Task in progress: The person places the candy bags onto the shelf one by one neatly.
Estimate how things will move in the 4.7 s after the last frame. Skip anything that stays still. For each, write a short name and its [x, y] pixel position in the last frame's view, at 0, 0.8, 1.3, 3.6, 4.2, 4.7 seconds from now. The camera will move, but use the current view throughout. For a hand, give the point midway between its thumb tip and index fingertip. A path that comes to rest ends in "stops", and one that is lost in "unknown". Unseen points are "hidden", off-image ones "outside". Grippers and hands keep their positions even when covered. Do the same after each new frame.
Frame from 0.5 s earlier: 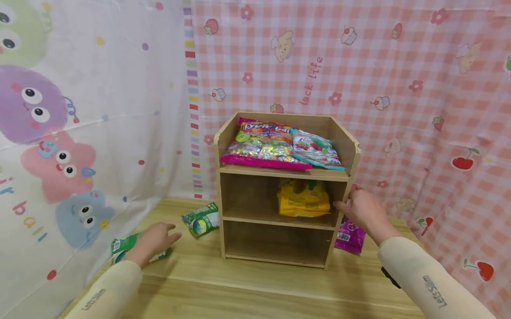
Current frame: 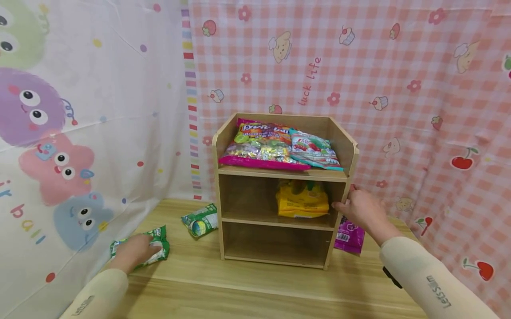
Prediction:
green Fox's candy bag: [142, 245] [142, 245] hidden hidden hidden [155, 257]
left hand: [160, 239] [154, 249] unknown

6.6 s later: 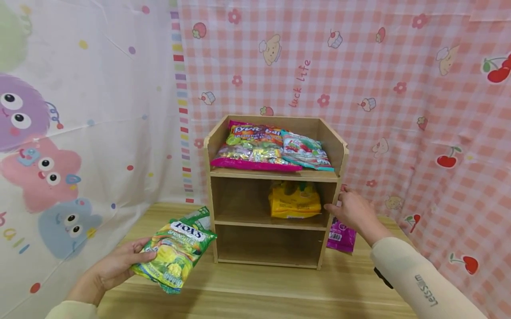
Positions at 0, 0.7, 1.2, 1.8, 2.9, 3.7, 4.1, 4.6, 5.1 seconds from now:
green Fox's candy bag: [187, 248] [215, 247] [233, 236] [240, 220] [241, 218] [240, 214] [241, 208] stops

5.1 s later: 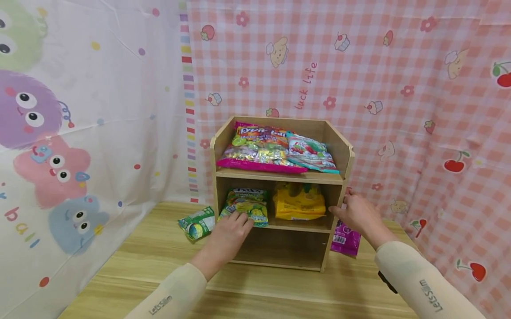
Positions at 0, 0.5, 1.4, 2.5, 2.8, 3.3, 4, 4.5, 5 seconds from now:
left hand: [246, 221] [246, 222] [249, 220] [250, 221] [251, 221] [251, 220] [251, 221] [248, 228] [220, 246]

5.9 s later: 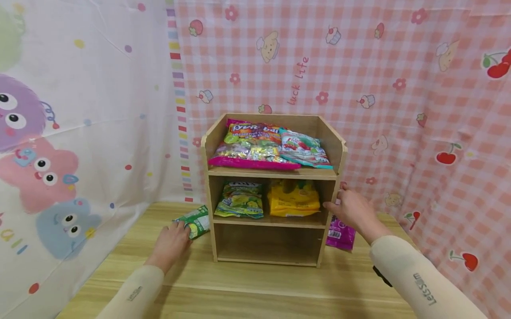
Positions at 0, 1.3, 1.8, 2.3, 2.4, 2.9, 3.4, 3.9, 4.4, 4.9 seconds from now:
green Fox's candy bag: [193, 222] [194, 219] [186, 221] [179, 230] [179, 230] [175, 232] [178, 244] stops
left hand: [190, 234] [186, 226] [172, 220] [176, 224] [182, 228] [190, 243] [189, 253] [172, 241] stops

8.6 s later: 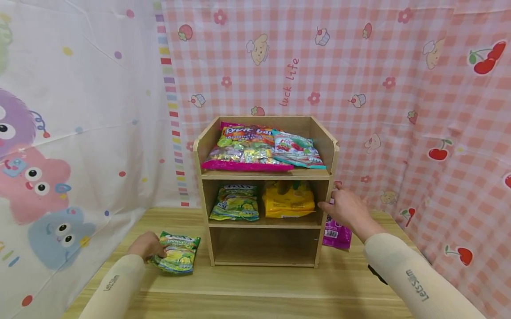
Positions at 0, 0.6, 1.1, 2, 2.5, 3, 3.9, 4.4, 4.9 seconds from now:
green Fox's candy bag: [176, 253] [177, 253] [179, 251] [178, 242] [174, 247] [174, 254] [180, 276] [201, 280] [222, 276]
left hand: [165, 249] [165, 243] [167, 239] [164, 233] [160, 239] [164, 245] [163, 263] [187, 265] [208, 260]

